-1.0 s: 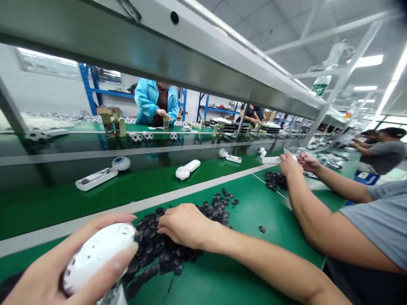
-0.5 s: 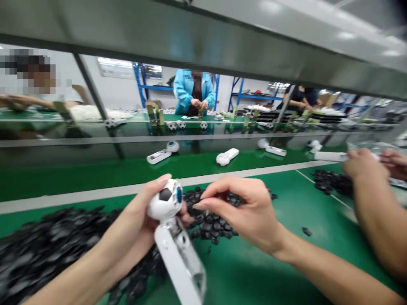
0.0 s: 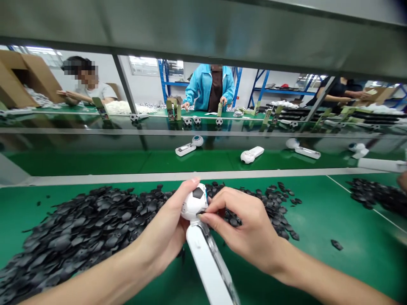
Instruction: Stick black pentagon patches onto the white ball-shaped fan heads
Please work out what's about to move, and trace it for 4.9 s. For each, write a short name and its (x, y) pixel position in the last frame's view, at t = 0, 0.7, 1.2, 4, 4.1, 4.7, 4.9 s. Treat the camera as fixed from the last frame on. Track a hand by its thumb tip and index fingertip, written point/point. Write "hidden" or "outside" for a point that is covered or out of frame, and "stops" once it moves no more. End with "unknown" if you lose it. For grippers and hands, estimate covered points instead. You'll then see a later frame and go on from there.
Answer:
white ball-head handheld fan: (201, 237) (196, 235) (196, 240) (200, 173) (200, 177) (197, 179) (192, 178)
black pentagon patch: hidden hidden hidden (220, 177) (214, 187) (205, 198) (198, 193)
left hand: (201, 176)/(198, 195) (207, 187)/(203, 206) (203, 180)/(200, 194) (195, 167)/(203, 166) (197, 167)/(205, 170) (219, 196)/(202, 176) (212, 197)/(198, 175)
right hand: (202, 213)/(209, 221) (189, 234)/(210, 220) (193, 209)/(212, 200) (218, 182)/(218, 175) (213, 191)/(216, 186) (210, 198)/(208, 203) (211, 196)/(206, 194)

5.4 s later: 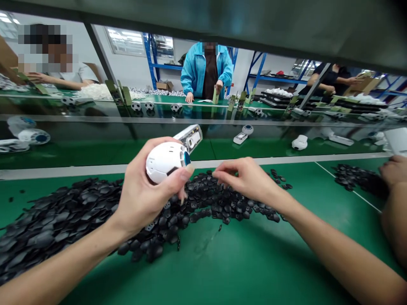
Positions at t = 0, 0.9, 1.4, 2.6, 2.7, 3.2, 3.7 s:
white ball-head handheld fan: (173, 155) (173, 147) (189, 148) (198, 166) (198, 165) (199, 164) (198, 161)
black pentagon patch: hidden hidden (200, 185) hidden hidden (201, 194) (199, 195)
left hand: (197, 168)/(181, 149) (181, 157)/(182, 151) (183, 169)/(197, 168) (212, 203)/(202, 191) (214, 199)/(202, 189) (190, 176)/(201, 179) (188, 178)/(201, 179)
right hand: (212, 170)/(213, 179) (218, 205)/(211, 203) (196, 190)/(206, 193) (194, 217)/(184, 175) (194, 212)/(185, 172) (197, 194)/(186, 174) (192, 193)/(184, 166)

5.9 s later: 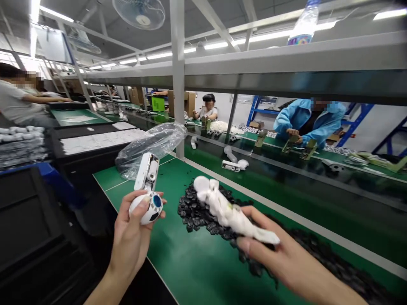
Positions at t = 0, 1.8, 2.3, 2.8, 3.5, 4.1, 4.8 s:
white ball-head handheld fan: (148, 191) (171, 195) hidden hidden (337, 183) (363, 193) (370, 202)
white crumpled cloth: (230, 213) (235, 212) (165, 156) stops
left hand: (152, 196)/(145, 193) (160, 202)/(168, 203) unknown
right hand: (237, 235)/(229, 219) (231, 233)/(230, 244) (187, 285)/(185, 286) (333, 253)/(328, 252) (324, 236)/(329, 239) (359, 222)/(366, 231) (343, 225)/(327, 215)

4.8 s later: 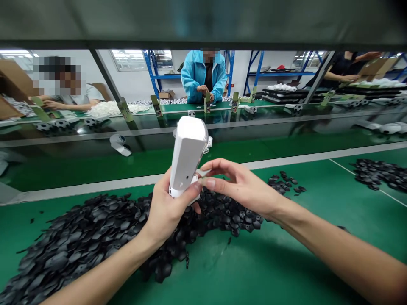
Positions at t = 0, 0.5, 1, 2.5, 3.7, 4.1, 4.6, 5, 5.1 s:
white ball-head handheld fan: (188, 161) (188, 140) (224, 150) stops
white ball-head handheld fan: (208, 144) (208, 144) (217, 145) (173, 171) (203, 202) (202, 208) (200, 201) (202, 200) (203, 200)
left hand: (209, 186)/(201, 176) (197, 156)/(188, 155) (215, 144)/(211, 141) (174, 133)/(182, 139) (223, 189)/(204, 176) (219, 193)/(210, 184) (221, 191)/(208, 177) (222, 189)/(210, 178) (224, 192)/(210, 179)
right hand: (198, 189)/(194, 181) (203, 177)/(200, 155) (241, 144)/(237, 146) (211, 199)/(213, 203) (204, 199)/(210, 198) (206, 223)/(188, 164) (215, 188)/(215, 191) (216, 200)/(218, 200) (217, 198)/(219, 200)

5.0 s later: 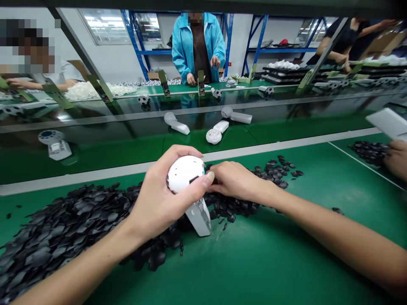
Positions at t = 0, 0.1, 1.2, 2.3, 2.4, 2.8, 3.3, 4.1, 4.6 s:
white ball-head handheld fan: (192, 191) (193, 191) (204, 210) (186, 212) (174, 212) (183, 210) (192, 215) (193, 219) (157, 220)
black pentagon patch: hidden hidden (192, 176) (187, 188) (177, 188) hidden hidden (201, 199) (152, 219)
black pentagon patch: hidden hidden hidden hidden hidden hidden (208, 166) (217, 141) (221, 149)
left hand: (216, 177)/(201, 164) (217, 181)/(202, 166) (193, 144)/(192, 167) (198, 155)/(188, 166) (193, 153)/(183, 162) (208, 172)/(198, 173) (217, 188)/(209, 187) (201, 166)/(209, 181) (143, 148)/(186, 178)
right hand: (210, 187)/(212, 187) (211, 185)/(213, 186) (189, 177)/(199, 179) (189, 179)/(205, 175) (203, 175)/(210, 177) (210, 187)/(214, 187) (205, 163)/(202, 164) (217, 144)/(206, 141) (211, 159)/(209, 136)

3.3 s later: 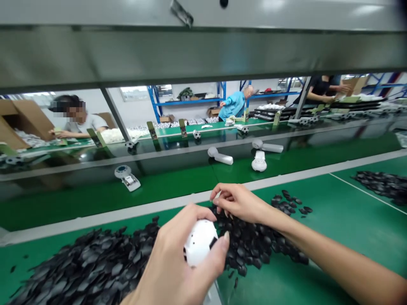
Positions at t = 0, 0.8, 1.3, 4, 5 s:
white ball-head handheld fan: (202, 258) (204, 261) (179, 257) outside (209, 289)
black pentagon patch: hidden (211, 241) (175, 257) hidden hidden
black pentagon patch: (215, 203) (221, 184) (224, 194) hidden (222, 281)
left hand: (224, 228)/(217, 227) (209, 208)/(217, 222) (173, 200)/(198, 220) unknown
right hand: (212, 201)/(209, 202) (221, 186)/(212, 185) (217, 203)/(214, 184) unknown

